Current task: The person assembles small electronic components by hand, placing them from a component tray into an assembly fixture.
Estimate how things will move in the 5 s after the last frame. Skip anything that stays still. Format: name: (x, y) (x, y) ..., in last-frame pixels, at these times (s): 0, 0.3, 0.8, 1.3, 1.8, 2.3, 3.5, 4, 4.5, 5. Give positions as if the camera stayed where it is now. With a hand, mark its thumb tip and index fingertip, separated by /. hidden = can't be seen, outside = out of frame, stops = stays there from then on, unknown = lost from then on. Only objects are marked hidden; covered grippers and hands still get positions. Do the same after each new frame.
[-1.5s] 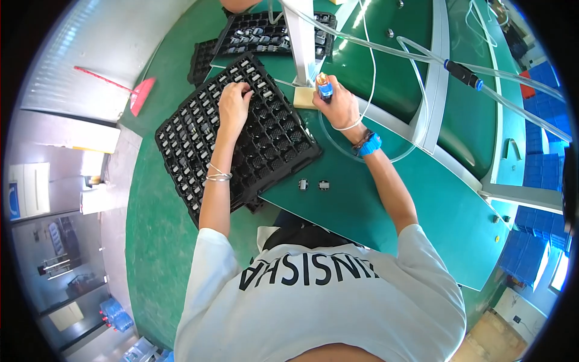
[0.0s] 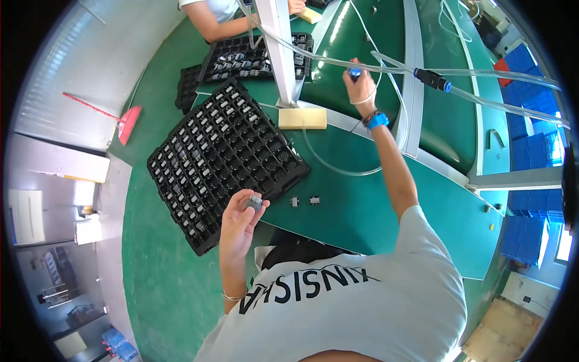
blue and tan handheld fixture with cable: (355, 71) (368, 64) (305, 144) (302, 166) (320, 107) (310, 110) (323, 99) (364, 64) (299, 150) (300, 169)
small grey two-pin plug: (254, 203) (252, 209) (256, 195) (276, 193) (302, 119) hidden hidden hidden (358, 49) (358, 49)
small grey two-pin plug: hidden hidden hidden hidden hidden hidden (260, 168) (239, 205) (267, 197) (280, 200)
left hand: (250, 209)/(251, 191) (258, 210)/(256, 196) (275, 196)/(264, 181) (294, 197)/(281, 181) (250, 182)/(240, 169) (247, 182)/(245, 174) (243, 164)/(250, 160) (234, 208)/(237, 190) (281, 199)/(267, 180) (297, 203)/(265, 172)
right hand: (344, 73)/(353, 65) (359, 63)/(368, 58) (310, 122)/(291, 125) (298, 159)/(283, 160) (313, 107)/(315, 102) (303, 115)/(309, 105) (315, 99)/(322, 89) (356, 65)/(364, 59) (300, 139)/(282, 138) (296, 165)/(280, 164)

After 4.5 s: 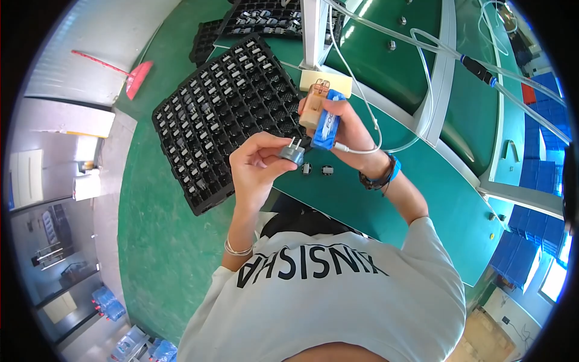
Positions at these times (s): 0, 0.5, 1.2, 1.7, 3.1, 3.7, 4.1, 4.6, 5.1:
blue and tan handheld fixture with cable: (322, 113) (321, 134) (339, 74) (338, 74) (394, 45) (327, 121) (323, 130) (320, 134) (338, 77)
small grey two-pin plug: (291, 154) (304, 160) hidden hidden hidden (392, 44) (392, 44) (392, 44) hidden
small grey two-pin plug: hidden hidden hidden hidden (259, 152) (294, 150) (302, 155) (305, 155) hidden
left hand: (296, 163)/(284, 140) (313, 170)/(283, 131) (276, 148)/(266, 134) (241, 93)/(239, 87) (254, 147)/(249, 146) (297, 157)/(292, 142) (308, 166)/(296, 148) (322, 169)/(300, 133) (289, 150)/(280, 135)
right hand: (326, 101)/(305, 98) (318, 128)/(299, 125) (330, 77)/(338, 68) (329, 79)/(337, 67) (385, 45)/(396, 37) (329, 110)/(310, 110) (326, 119)/(306, 118) (321, 125)/(303, 122) (330, 82)/(337, 68)

